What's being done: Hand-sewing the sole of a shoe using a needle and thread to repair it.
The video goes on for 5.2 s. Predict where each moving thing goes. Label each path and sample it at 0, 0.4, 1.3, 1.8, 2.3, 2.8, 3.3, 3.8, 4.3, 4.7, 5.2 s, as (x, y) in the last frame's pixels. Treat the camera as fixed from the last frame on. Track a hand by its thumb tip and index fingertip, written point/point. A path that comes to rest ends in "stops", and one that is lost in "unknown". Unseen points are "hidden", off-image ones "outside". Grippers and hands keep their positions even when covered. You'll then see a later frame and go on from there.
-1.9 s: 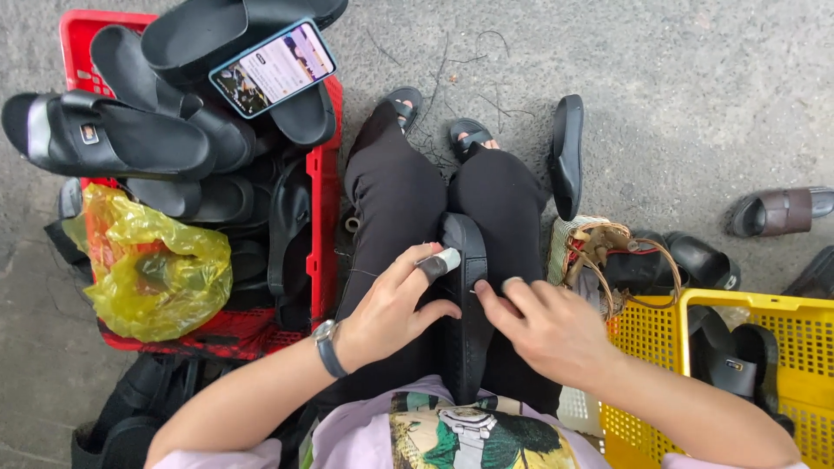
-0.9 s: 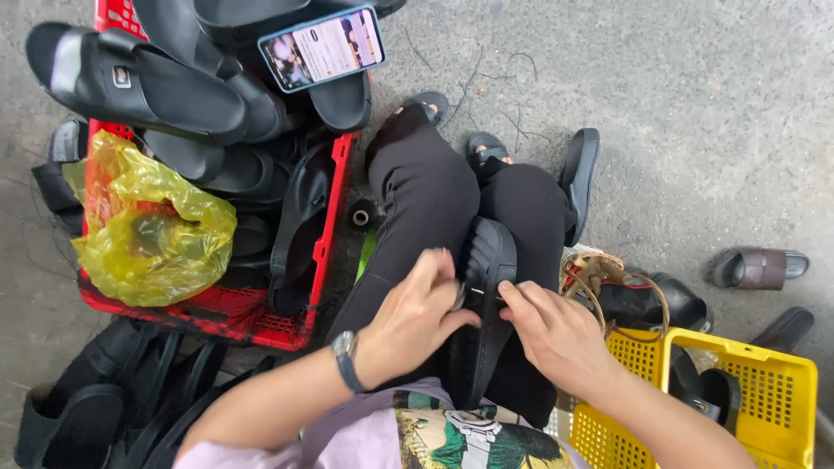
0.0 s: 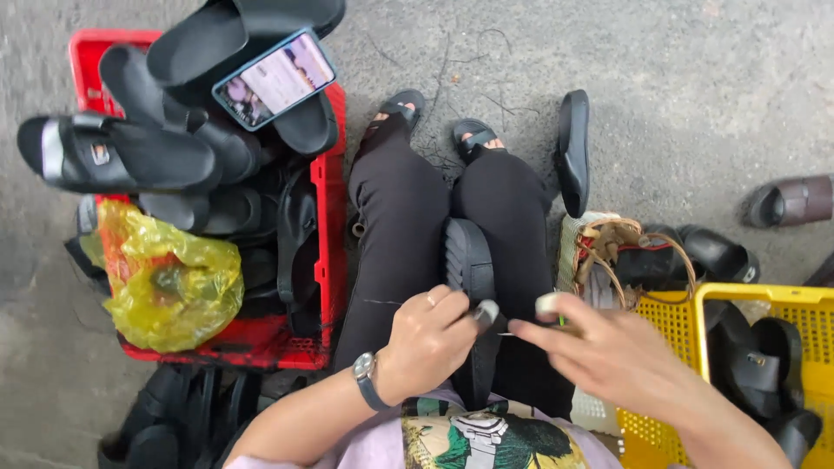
black sandal with stitched sole: (474, 306) (476, 313) (472, 304) (466, 308) (461, 298) (460, 295) (457, 300) (470, 307) (475, 304) (475, 294) (470, 283)
wooden-handled sewing awl: (547, 328) (641, 302) (529, 293) (519, 294) (504, 286) (496, 281) (498, 289) (582, 304) (654, 275) (516, 302) (516, 286)
black sewing thread: (391, 304) (387, 314) (422, 273) hidden hidden hidden (441, 279) (382, 292) (414, 274) (448, 254) (432, 211)
left hand: (478, 307)/(467, 327) (483, 343)/(438, 313) (360, 198)/(356, 188) (462, 309)/(448, 261) (462, 304)/(431, 260) (458, 295)/(437, 255) (443, 294)/(435, 284) (478, 295)/(464, 299) (482, 333)/(440, 316) (446, 266)/(436, 301) (401, 118)/(399, 162)
right hand: (557, 342)/(522, 323) (630, 320)/(625, 295) (526, 296)/(494, 281) (526, 301)/(484, 283) (493, 300)/(478, 279) (501, 289)/(475, 275) (486, 299)/(489, 278) (581, 321)/(536, 297) (656, 275)/(649, 267) (515, 299)/(505, 294) (509, 280)/(489, 268)

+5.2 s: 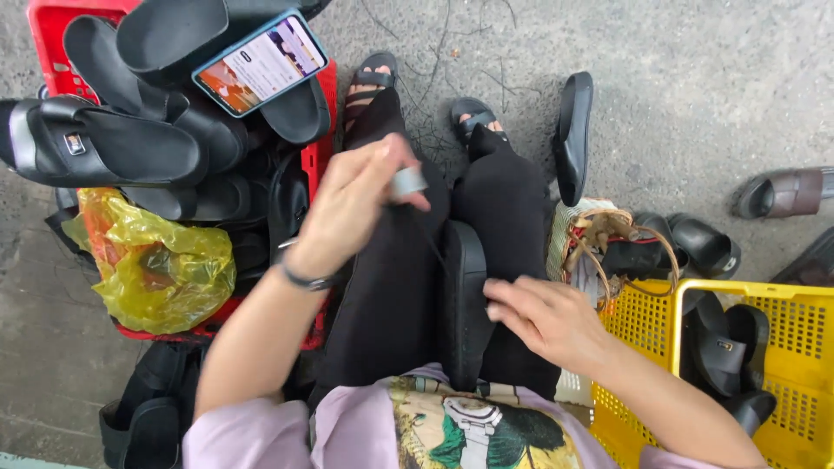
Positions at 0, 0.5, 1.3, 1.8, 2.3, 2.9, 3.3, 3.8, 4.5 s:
black sandal with stitched sole: (465, 304) (461, 308) (446, 301) (458, 309) (460, 302) (460, 296) (456, 304) stops
wooden-handled sewing awl: (511, 310) (515, 297) (488, 291) (572, 285) (652, 294) (513, 302) (515, 288) (493, 285) (512, 287)
black sewing thread: (433, 244) (371, 249) (443, 273) (485, 287) (373, 297) (436, 217) (423, 271) (429, 273) (437, 276)
left hand: (403, 146)/(399, 190) (460, 301)/(444, 260) (429, 332)/(433, 324) (462, 309)/(441, 298) (472, 335)/(440, 325) (427, 156)/(437, 189) (356, 220)/(346, 231) (457, 293)/(432, 257) (452, 302)/(432, 271)
right hand: (504, 302)/(485, 290) (512, 305)/(477, 283) (480, 301)/(477, 280) (546, 312)/(502, 286) (648, 300)/(630, 285) (494, 295)/(479, 291) (510, 293)/(475, 271) (480, 285)/(466, 269) (513, 293)/(478, 275)

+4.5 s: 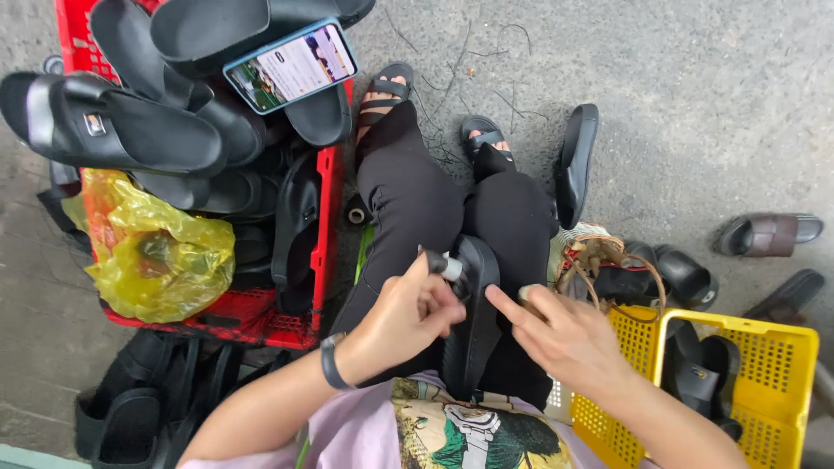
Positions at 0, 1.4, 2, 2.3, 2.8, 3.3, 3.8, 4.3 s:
black sandal with stitched sole: (473, 317) (485, 332) (485, 321) (482, 321) (480, 311) (473, 319) (472, 314) (474, 312)
wooden-handled sewing awl: (526, 305) (539, 328) (592, 342) (524, 332) (530, 315) (526, 293) (511, 291) (558, 296)
black sewing thread: (456, 289) (497, 322) (397, 297) (462, 304) (464, 247) (387, 255) (462, 282) (465, 280)
left hand: (470, 315)/(452, 284) (495, 323)/(478, 322) (478, 329)/(461, 331) (473, 320)/(451, 321) (442, 143)/(443, 177) (474, 302)/(455, 276) (463, 327)/(448, 314) (469, 299)/(455, 278)
right hand: (525, 311)/(495, 291) (511, 320)/(506, 319) (576, 332)/(570, 311) (513, 331)/(507, 295) (509, 304)/(496, 294) (530, 304)/(495, 280) (500, 297)/(495, 280) (557, 302)/(515, 278)

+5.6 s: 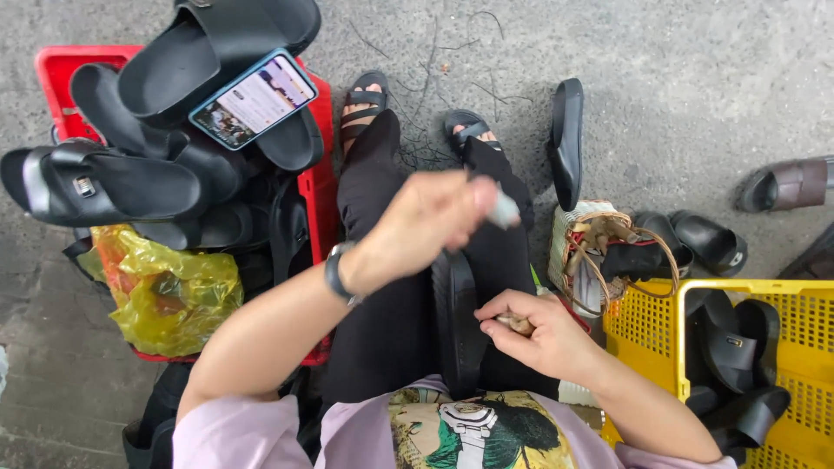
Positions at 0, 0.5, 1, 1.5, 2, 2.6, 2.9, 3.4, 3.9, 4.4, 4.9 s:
black sandal with stitched sole: (460, 320) (462, 324) (447, 333) (445, 324) (444, 323) (440, 325) (437, 332) (440, 327) (433, 335) (443, 331) (448, 325)
wooden-handled sewing awl: (513, 322) (519, 303) (503, 311) (496, 309) (492, 309) (479, 302) (488, 308) (488, 300) (478, 303) (488, 306) (495, 355)
black sewing thread: (452, 267) hidden hidden hidden hidden hidden hidden hidden (410, 315) (432, 314) hidden
left hand: (494, 189)/(480, 234) (354, 155)/(338, 165) (445, 314)/(427, 282) (440, 313)/(426, 278) (440, 312)/(422, 285) (443, 313)/(414, 290) (439, 322)/(414, 298) (436, 321)/(407, 300) (400, 345)/(415, 330) (427, 333)/(418, 323) (447, 337)/(424, 344)
right hand: (487, 324)/(478, 314) (515, 311)/(483, 290) (497, 318)/(463, 302) (509, 316)/(466, 296) (501, 309)/(462, 296) (472, 305)/(457, 294) (483, 323)/(453, 304) (490, 312)/(456, 301) (473, 312)/(459, 294) (484, 318)/(461, 302) (496, 375)/(459, 352)

